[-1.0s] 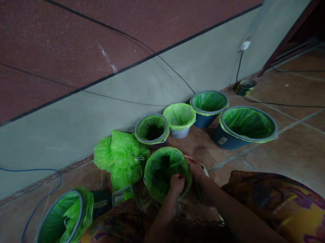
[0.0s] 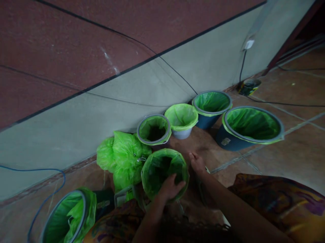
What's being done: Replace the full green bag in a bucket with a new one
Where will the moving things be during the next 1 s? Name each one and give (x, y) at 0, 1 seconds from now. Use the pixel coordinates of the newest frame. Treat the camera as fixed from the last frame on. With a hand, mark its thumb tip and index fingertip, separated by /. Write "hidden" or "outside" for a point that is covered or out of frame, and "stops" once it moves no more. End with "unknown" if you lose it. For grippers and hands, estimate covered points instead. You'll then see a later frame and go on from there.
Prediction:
left hand: (179, 183)/(175, 173) (165, 157)/(167, 155)

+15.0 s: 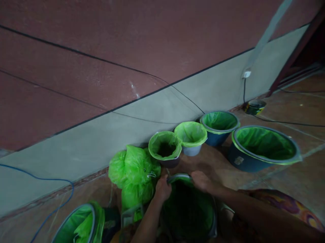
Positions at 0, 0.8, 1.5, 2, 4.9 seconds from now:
blue plastic bucket: (188, 208) (196, 209) (201, 204) (200, 193) (202, 200)
green bin liner: (188, 208) (197, 211) (203, 204) (201, 181) (206, 194)
grey bucket rim ring: (188, 205) (197, 209) (203, 201) (201, 181) (206, 194)
left hand: (168, 185)/(168, 175) (176, 180)/(176, 177) (179, 184)/(178, 181) (188, 190)/(187, 187) (180, 183)/(181, 186)
right hand: (193, 182)/(190, 181) (191, 177)/(191, 181) (181, 177)/(185, 184) (185, 185)/(191, 190) (183, 201)/(188, 202)

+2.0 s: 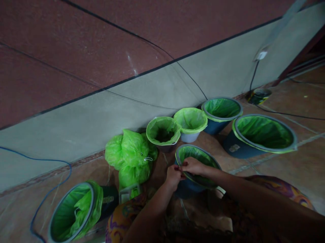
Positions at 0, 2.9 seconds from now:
green bin liner: (198, 165) (201, 177)
grey bucket rim ring: (198, 165) (201, 177)
left hand: (185, 173)/(183, 170) (176, 166)/(177, 170)
right hand: (181, 169)/(187, 173) (178, 183)/(184, 184)

